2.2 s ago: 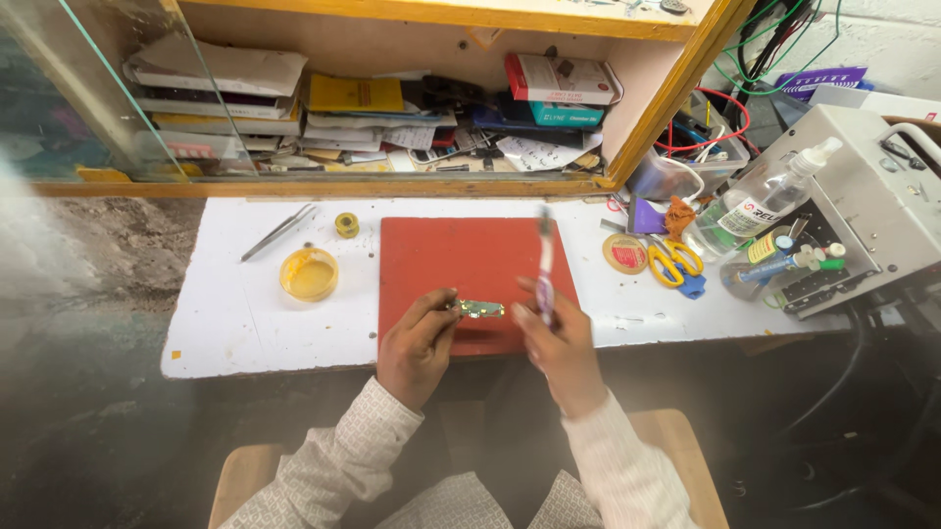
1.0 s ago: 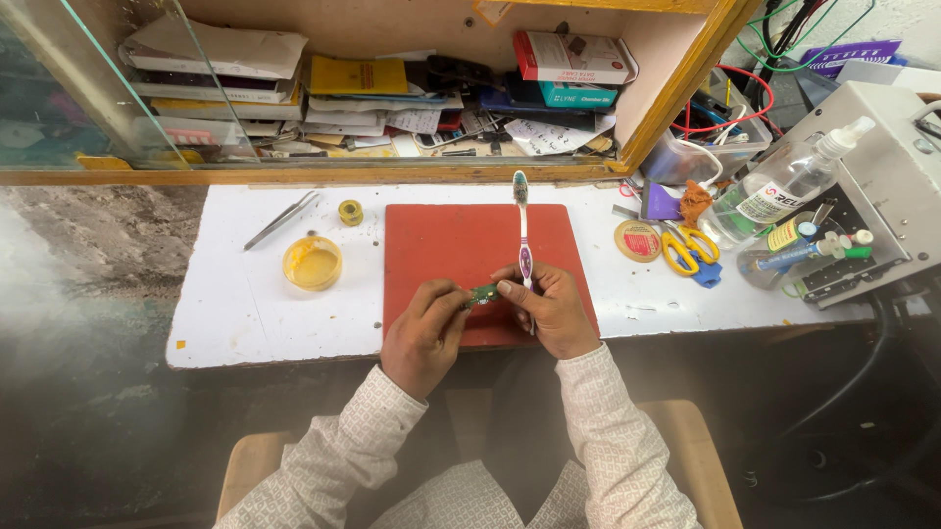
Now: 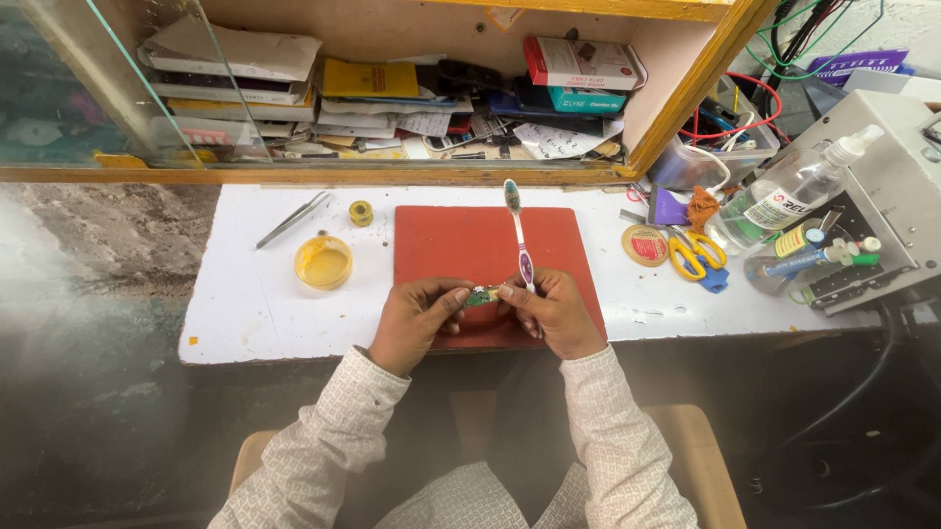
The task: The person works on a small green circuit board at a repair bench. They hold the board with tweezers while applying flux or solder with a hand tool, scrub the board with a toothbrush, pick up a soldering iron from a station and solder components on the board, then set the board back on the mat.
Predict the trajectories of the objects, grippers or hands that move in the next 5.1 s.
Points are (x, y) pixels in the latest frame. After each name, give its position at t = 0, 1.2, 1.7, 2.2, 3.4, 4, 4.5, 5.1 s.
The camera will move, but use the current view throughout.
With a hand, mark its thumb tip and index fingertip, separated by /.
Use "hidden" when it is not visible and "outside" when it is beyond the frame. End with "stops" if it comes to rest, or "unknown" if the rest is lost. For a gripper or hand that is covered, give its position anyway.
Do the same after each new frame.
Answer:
white and purple toothbrush: (523, 251) (540, 261) (505, 316) (502, 324) (623, 243) stops
left hand: (462, 293)/(471, 290) (460, 303)/(458, 287) (462, 330)/(467, 312) (460, 324)/(467, 310) (458, 328)/(470, 298) (460, 305)/(455, 292) (473, 319)/(474, 302) (476, 327)/(474, 306)
right hand: (507, 288)/(503, 294) (547, 289)/(541, 268) (531, 355)/(516, 327) (533, 358)/(518, 330) outside outside outside/(909, 357) (560, 319)/(553, 305)

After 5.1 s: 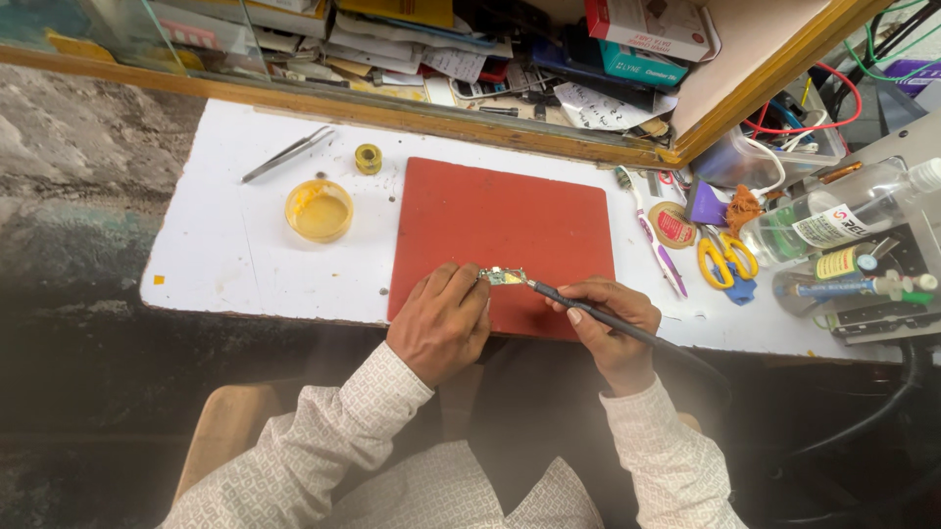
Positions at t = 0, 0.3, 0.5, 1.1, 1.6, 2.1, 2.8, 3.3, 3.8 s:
right hand: (572, 307)/(567, 292) (560, 307)/(553, 291) (557, 306)/(550, 291) stops

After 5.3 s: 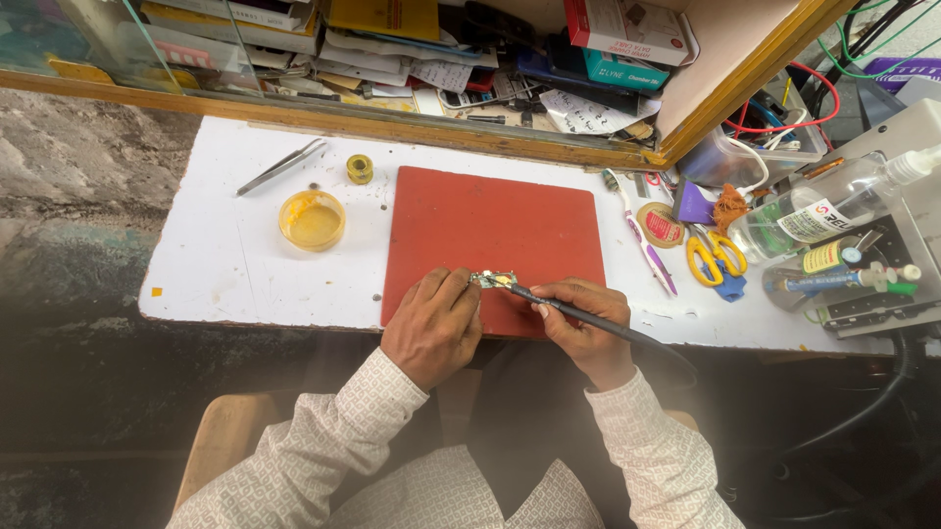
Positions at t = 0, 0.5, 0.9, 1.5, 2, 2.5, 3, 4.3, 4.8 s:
left hand: (470, 310)/(473, 282) (470, 309)/(473, 283) (468, 309)/(473, 283) (469, 309)/(473, 282) (469, 308)/(473, 282) (468, 307)/(473, 281) (468, 305)/(471, 280) (468, 272)/(471, 259) (456, 270)/(458, 254)

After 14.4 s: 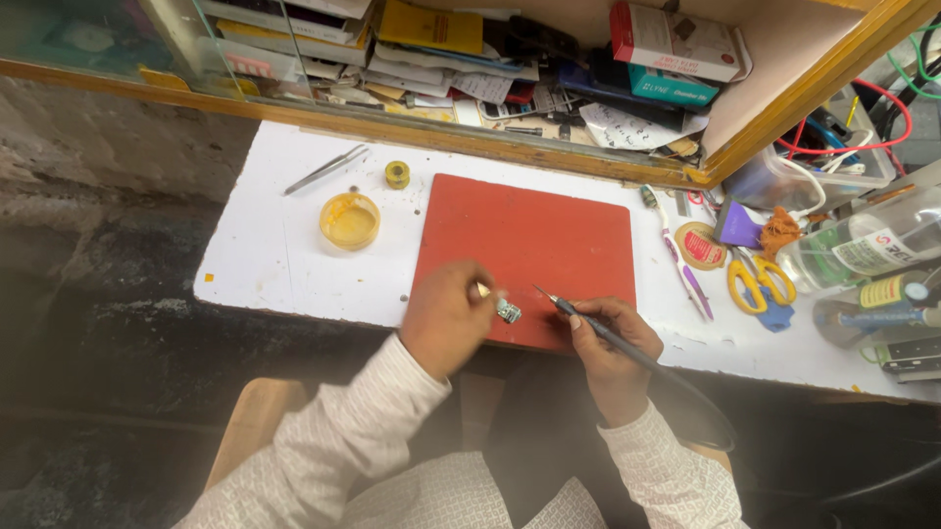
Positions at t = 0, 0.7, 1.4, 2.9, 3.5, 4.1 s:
black corded soldering iron: (601, 331) (594, 339) (570, 347) stops
left hand: (504, 298)/(488, 294) (482, 293)/(470, 285) (493, 295)/(480, 289) stops
right hand: (576, 318)/(579, 307) (565, 326)/(567, 315) (545, 331)/(551, 318) (546, 328)/(552, 315) (545, 331)/(548, 318) (547, 325)/(553, 310)

